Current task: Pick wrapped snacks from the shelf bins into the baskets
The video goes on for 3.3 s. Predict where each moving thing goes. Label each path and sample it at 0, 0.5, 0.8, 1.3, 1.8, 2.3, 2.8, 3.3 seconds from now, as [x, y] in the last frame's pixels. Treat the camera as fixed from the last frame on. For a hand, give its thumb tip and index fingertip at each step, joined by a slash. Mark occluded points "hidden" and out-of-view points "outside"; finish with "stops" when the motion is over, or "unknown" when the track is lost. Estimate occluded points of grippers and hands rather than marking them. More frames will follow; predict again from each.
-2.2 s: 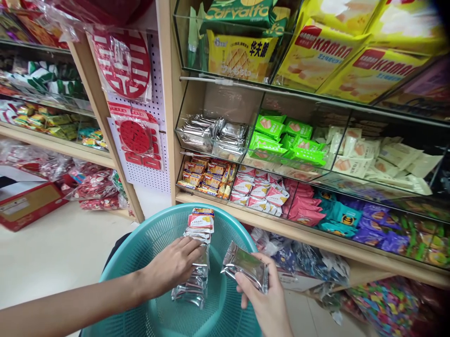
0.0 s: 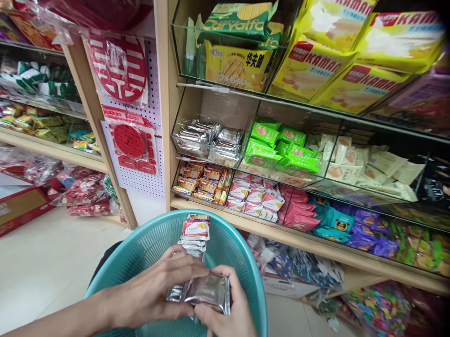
small stack of silver foil snack packets: [210, 295] [210, 293] [224, 292] [225, 288] [222, 285] [214, 300] [205, 304] [222, 297]
silver foil snack packet: [205, 289] [191, 260] [190, 256] [191, 259] [191, 253] [191, 253] hidden hidden
silver foil snack packet: hidden hidden hidden hidden hidden [208, 294] [193, 273] [189, 253]
left hand: [194, 313]/[216, 277] [181, 276]/[192, 255] [182, 269]/[192, 254] [183, 270]/[196, 255] [180, 261]/[194, 250] [198, 320]/[214, 289] [183, 288]/[195, 269] [182, 265]/[190, 253]
right hand: [196, 305]/[211, 276] [203, 300]/[220, 262] [218, 296]/[233, 264] [221, 293]/[235, 260] [216, 291]/[230, 258] [201, 310]/[218, 263] [199, 311]/[216, 262] [219, 298]/[234, 263]

